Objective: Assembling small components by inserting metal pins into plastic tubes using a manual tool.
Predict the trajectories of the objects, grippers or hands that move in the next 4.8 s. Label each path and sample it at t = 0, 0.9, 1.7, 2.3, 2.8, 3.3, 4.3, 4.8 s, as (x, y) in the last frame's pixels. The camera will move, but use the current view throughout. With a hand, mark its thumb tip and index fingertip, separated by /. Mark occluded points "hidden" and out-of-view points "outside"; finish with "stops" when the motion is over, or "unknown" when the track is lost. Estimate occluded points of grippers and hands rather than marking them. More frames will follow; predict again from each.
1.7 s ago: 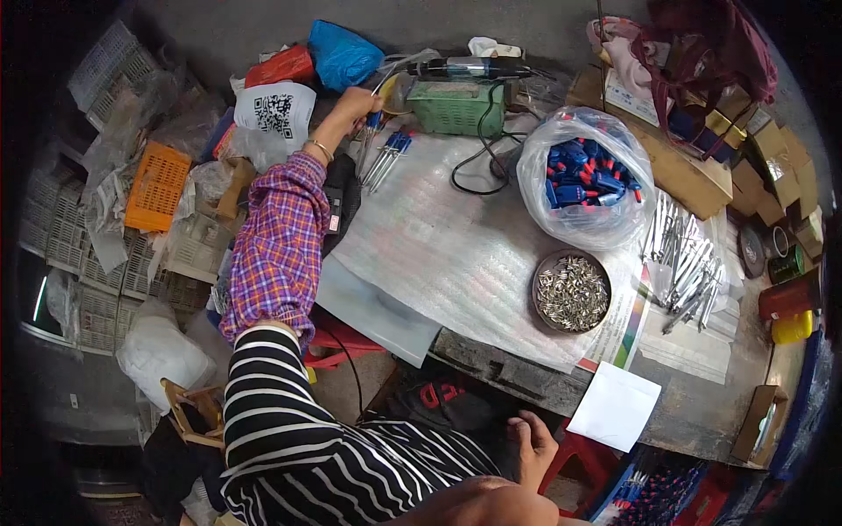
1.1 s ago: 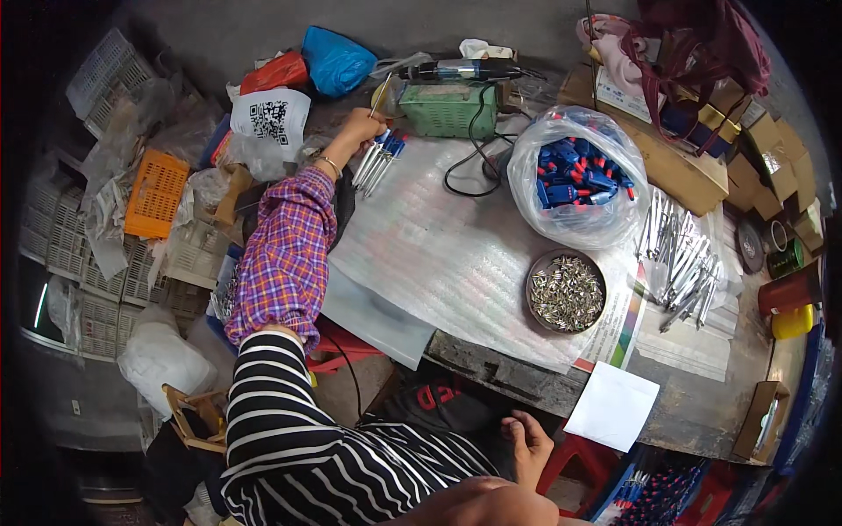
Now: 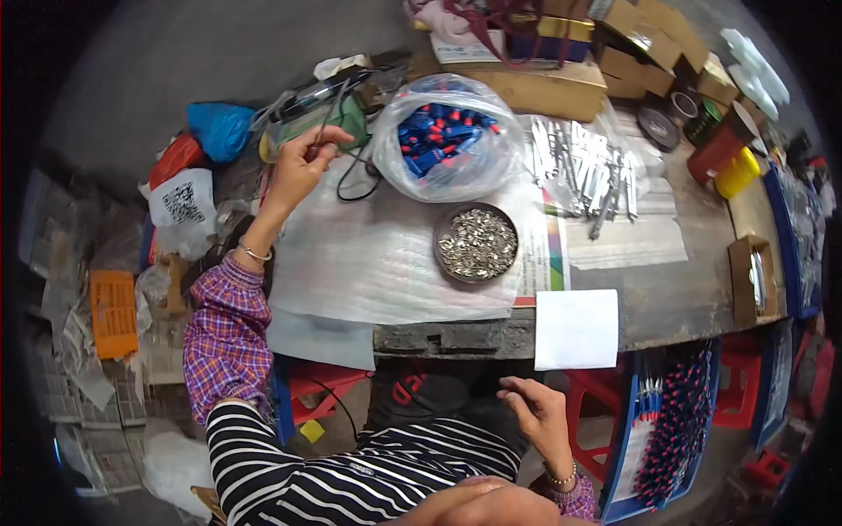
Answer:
red-handled screwdriver: (324, 129) (400, 77) (374, 116) (376, 196) (373, 134) (356, 126) (410, 192) (409, 209)
left hand: (333, 144)/(343, 136) (403, 105)/(406, 69) (373, 147)/(375, 109) (383, 194)/(398, 178) (379, 142)/(389, 121) (365, 139)/(371, 123) (421, 215)/(434, 198) (416, 233)/(429, 220)
right hand: (509, 395)/(507, 382) (485, 179)/(463, 162) (512, 149)/(512, 144) (481, 196)/(476, 185) (506, 153)/(498, 136) (514, 171)/(511, 150) (618, 200)/(636, 184) (627, 196)/(641, 187)

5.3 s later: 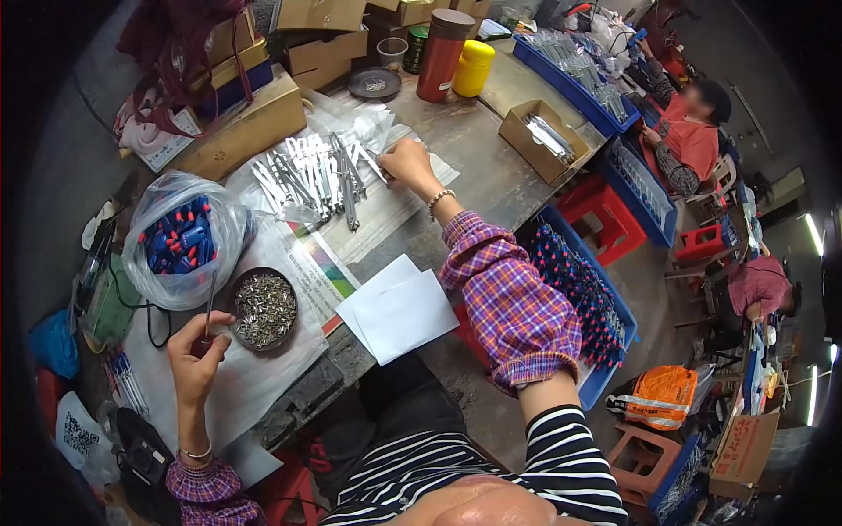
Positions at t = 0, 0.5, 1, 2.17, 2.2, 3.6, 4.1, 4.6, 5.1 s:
red-handled screwdriver: (208, 322) (222, 327) (236, 330) (337, 322) (338, 322) (326, 333) (334, 332) (347, 336) (356, 345)
metal compass body: (392, 168) (400, 151) (441, 172) (377, 365) (377, 365) (365, 374) (370, 374) stops
left hand: (224, 339)/(227, 321) (239, 345)/(242, 327) (253, 349)/(257, 330) (373, 362)/(365, 352) (372, 362)/(364, 353) (360, 370)/(353, 356) (366, 370)/(361, 357) (375, 377)/(366, 356) (373, 377)/(365, 363)
right hand: (381, 160)/(390, 167) (412, 149)/(411, 161) (458, 173)/(458, 185) (388, 388)/(371, 377) (387, 389)/(370, 378) (431, 318)/(429, 331) (402, 385)/(389, 368) (378, 401)/(367, 393) (376, 404)/(364, 397)

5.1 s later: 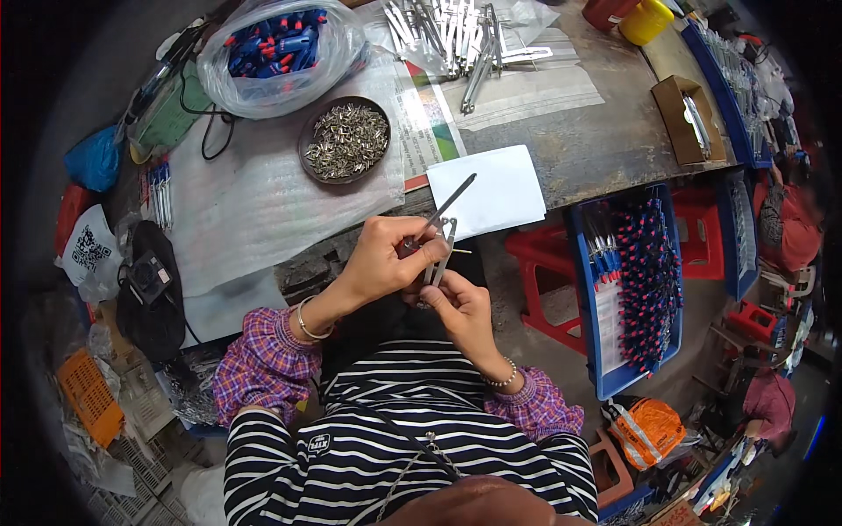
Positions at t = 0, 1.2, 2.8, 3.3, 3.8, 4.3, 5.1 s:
red-handled screwdriver: (435, 216) (432, 209) (415, 239) (408, 239) (423, 159) (428, 173) (240, 82)
metal compass body: (439, 256) (442, 255) (421, 305) (453, 297) (474, 235) (466, 234) (445, 191)
left hand: (438, 257)/(435, 238) (439, 260)/(439, 232) (426, 289)/(424, 280) (428, 275)/(433, 262) (451, 186)/(457, 182) (457, 201)/(465, 186) (231, 110)/(238, 96)
right hand: (425, 287)/(416, 275) (425, 288)/(417, 282) (415, 336)/(404, 327) (451, 305)/(442, 311) (481, 252)/(486, 242) (477, 251)/(479, 243) (455, 207)/(462, 211)

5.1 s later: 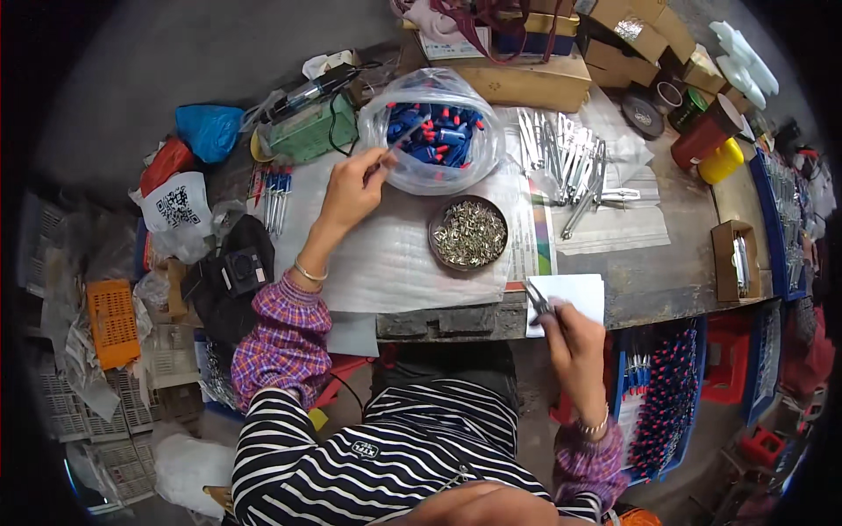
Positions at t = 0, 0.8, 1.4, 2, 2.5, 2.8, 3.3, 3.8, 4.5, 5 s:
red-handled screwdriver: (395, 145) (418, 131) (380, 106) (375, 111) (409, 132) (402, 130) (385, 113) (334, 118) (455, 269) (488, 266)
metal compass body: (541, 304) (525, 162) (522, 166) (513, 166) (527, 178) (497, 306) (450, 346) (462, 336) (488, 338) (488, 343)
blue cap with red tip: hidden hidden hidden hidden hidden hidden hidden (377, 122) (480, 298) (484, 313)
left hand: (381, 167)/(390, 157) (421, 137)/(437, 121) (387, 122)/(387, 96) (374, 121)/(375, 105) (403, 133)/(423, 122) (403, 125)/(417, 114) (390, 112)/(400, 98) (362, 116)/(370, 104) (478, 279)/(480, 276) (481, 298)/(483, 296)
right hand: (545, 317)/(548, 322) (523, 155)/(521, 169) (518, 157)/(512, 166) (511, 171)/(509, 184) (530, 198)/(525, 209) (505, 324)/(504, 333) (458, 362)/(452, 367) (468, 356)/(461, 361) (490, 351)/(483, 362) (488, 349)/(481, 357)

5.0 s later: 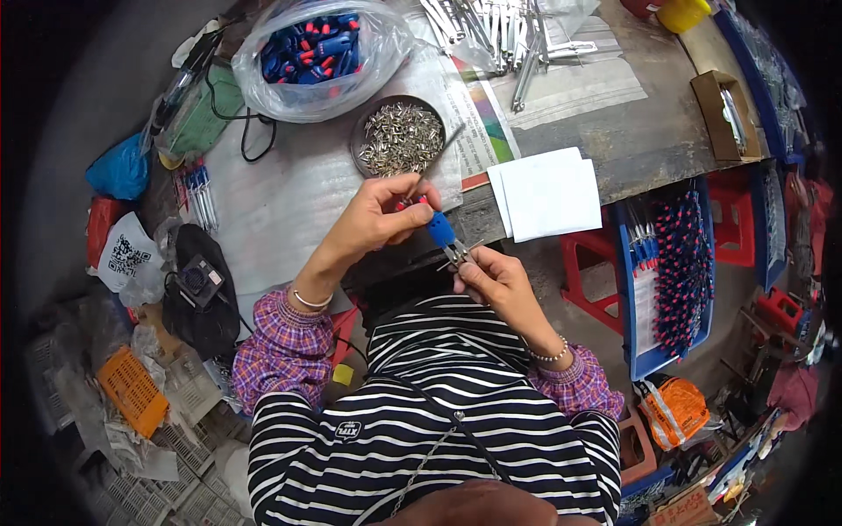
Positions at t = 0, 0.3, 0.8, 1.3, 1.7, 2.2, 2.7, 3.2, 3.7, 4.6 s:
red-handled screwdriver: (425, 174) (419, 218) (455, 222) (466, 246) (468, 243) (460, 239) (415, 248) (415, 250) (415, 257) (408, 252)
metal compass body: (459, 258) (463, 260) (473, 256) (476, 269) (479, 259) (477, 253) (447, 260) (450, 260) (449, 267) (442, 268)
blue cap with red tip: (439, 229) (439, 237) (446, 238) (455, 253) (459, 246) (454, 242) (425, 256) (427, 257) (425, 264) (415, 264)
left hand: (430, 213)/(433, 209) (428, 243)/(442, 220) (434, 258)/(450, 226) (445, 276)/(454, 248) (444, 267)/(453, 240) (440, 265)/(448, 237) (417, 274)/(428, 247) (420, 273)/(426, 245) (415, 280)/(422, 251) (404, 281)/(414, 252)
right hand: (461, 266)/(457, 276) (465, 269)/(468, 285) (477, 264)/(473, 276) (475, 269)/(476, 283) (478, 267)/(473, 272) (478, 267)/(481, 246) (453, 277)/(453, 251) (457, 274)/(456, 255) (454, 284)/(456, 264) (451, 280)/(447, 257)

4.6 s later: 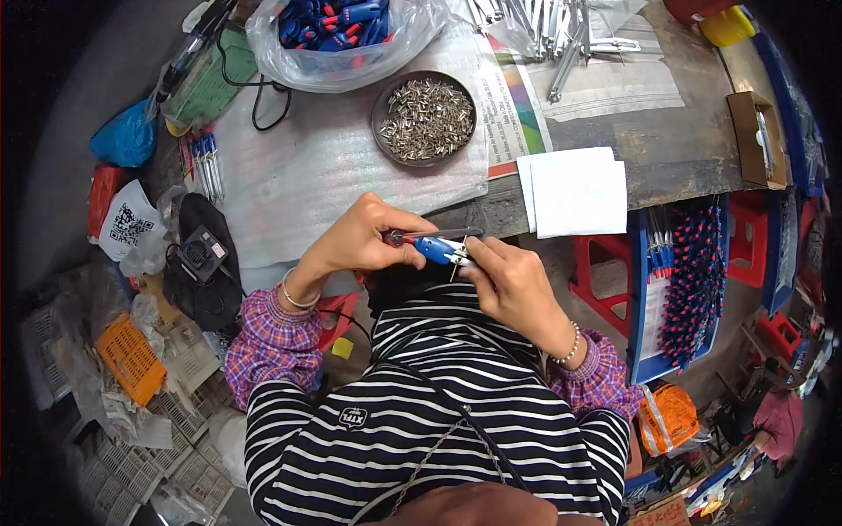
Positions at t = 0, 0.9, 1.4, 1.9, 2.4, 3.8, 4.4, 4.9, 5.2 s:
red-handled screwdriver: (428, 235) (418, 235) (422, 243) (432, 251) (431, 253) (429, 241) (416, 235) stops

